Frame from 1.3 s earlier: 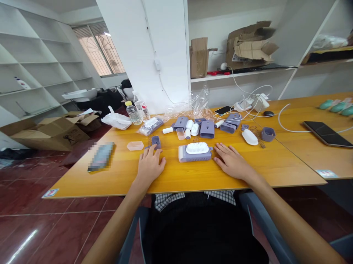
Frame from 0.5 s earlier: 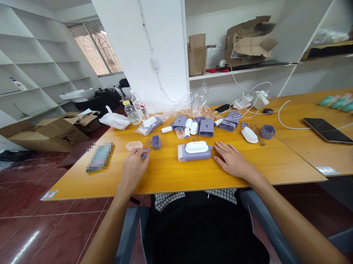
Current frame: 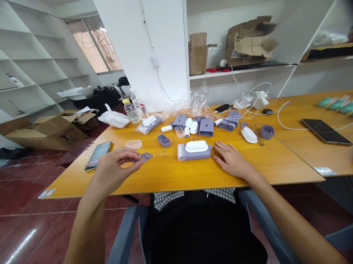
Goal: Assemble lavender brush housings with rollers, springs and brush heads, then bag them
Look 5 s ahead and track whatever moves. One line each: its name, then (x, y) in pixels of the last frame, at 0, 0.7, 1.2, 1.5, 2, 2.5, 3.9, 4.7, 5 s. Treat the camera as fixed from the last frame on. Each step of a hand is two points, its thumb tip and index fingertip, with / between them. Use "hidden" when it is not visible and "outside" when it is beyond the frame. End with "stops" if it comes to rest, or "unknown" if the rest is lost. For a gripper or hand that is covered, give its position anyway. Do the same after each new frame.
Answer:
small lavender plastic plate: (146, 156) (197, 165) (193, 165) (192, 165) (194, 167) (197, 172) stops
long metal coil spring: (159, 154) (213, 165) (211, 162) (203, 148) (201, 148) (208, 181) (214, 163) (220, 147) (218, 158)
left hand: (144, 161)/(140, 162) (195, 171)/(197, 164) (192, 170)/(194, 154) (190, 169)/(192, 156) (190, 171)/(193, 159) (194, 177)/(196, 166) stops
right hand: (215, 156)/(212, 148) (212, 169)/(206, 165) (217, 162)/(212, 155) (216, 159)/(212, 154) (211, 165)/(207, 154) (205, 165)/(201, 166) (203, 168)/(199, 165) (206, 159)/(206, 158) (203, 169)/(200, 167)

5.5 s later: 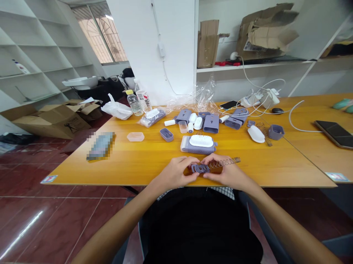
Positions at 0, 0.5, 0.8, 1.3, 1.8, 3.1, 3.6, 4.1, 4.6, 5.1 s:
long metal coil spring: (225, 162) (229, 168) (229, 169) (233, 168) (235, 165) (228, 167) (229, 174) (224, 161) (223, 162) (220, 164)
left hand: (198, 173)/(200, 165) (199, 174)/(201, 167) (199, 174)/(201, 167) (200, 175)/(201, 169) (200, 176)/(201, 173) (199, 176)/(194, 175) stops
right hand: (203, 173)/(203, 167) (207, 174)/(212, 169) (208, 174)/(211, 169) (206, 173)/(213, 168) (207, 172)/(215, 167) (207, 176)/(209, 174) (204, 175)/(206, 172) (210, 171)/(204, 166) stops

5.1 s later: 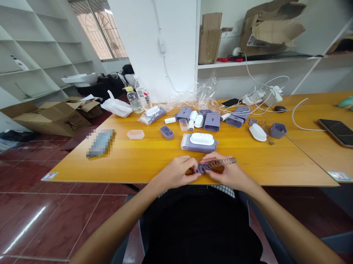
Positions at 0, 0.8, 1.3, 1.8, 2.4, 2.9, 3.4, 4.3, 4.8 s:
long metal coil spring: (221, 163) (217, 165) (217, 167) (214, 166) (220, 160) (218, 160) (218, 159) (227, 163) (224, 165)

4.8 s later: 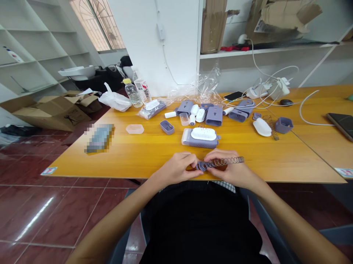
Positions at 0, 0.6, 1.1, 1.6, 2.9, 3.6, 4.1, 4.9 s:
long metal coil spring: (226, 161) (223, 160) (226, 162) (226, 161) (217, 157) (221, 152) (223, 158) (223, 166)

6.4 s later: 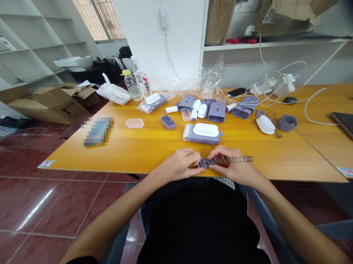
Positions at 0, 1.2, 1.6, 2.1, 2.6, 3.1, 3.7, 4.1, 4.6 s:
long metal coil spring: (232, 159) (219, 148) (222, 151) (214, 151) (214, 153) (216, 150) (222, 153) (235, 158) (235, 169)
left hand: (204, 169)/(194, 168) (205, 166)/(205, 165) (205, 166)/(205, 164) (205, 165)/(204, 164) (205, 166)/(204, 164) (205, 166)/(206, 163) (205, 165)/(203, 165) (206, 160)/(208, 155) (211, 159)/(206, 153)

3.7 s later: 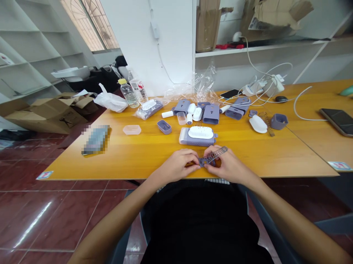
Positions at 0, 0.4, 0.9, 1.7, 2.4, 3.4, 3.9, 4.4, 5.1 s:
small lavender plastic plate: (204, 161) (203, 162) (201, 159) (202, 157) (200, 152) (199, 152) (200, 157) (202, 158) (208, 157)
long metal coil spring: (217, 154) (228, 159) (229, 170) (227, 168) (224, 173) (227, 171) (227, 168) (218, 169) (231, 152)
left hand: (201, 167)/(199, 167) (202, 163)/(203, 158) (206, 161)/(202, 155) (204, 159)/(192, 158) (202, 158)/(199, 148) (199, 155)/(198, 150) (203, 159)/(202, 153) (204, 160)/(203, 156) (204, 163)/(205, 154)
right hand: (207, 165)/(205, 160) (208, 166)/(207, 161) (207, 166)/(204, 161) (204, 163)/(203, 159) (205, 159)/(205, 158) (210, 154)/(206, 147) (204, 156)/(204, 156) (205, 157)/(204, 158) (212, 161)/(206, 155)

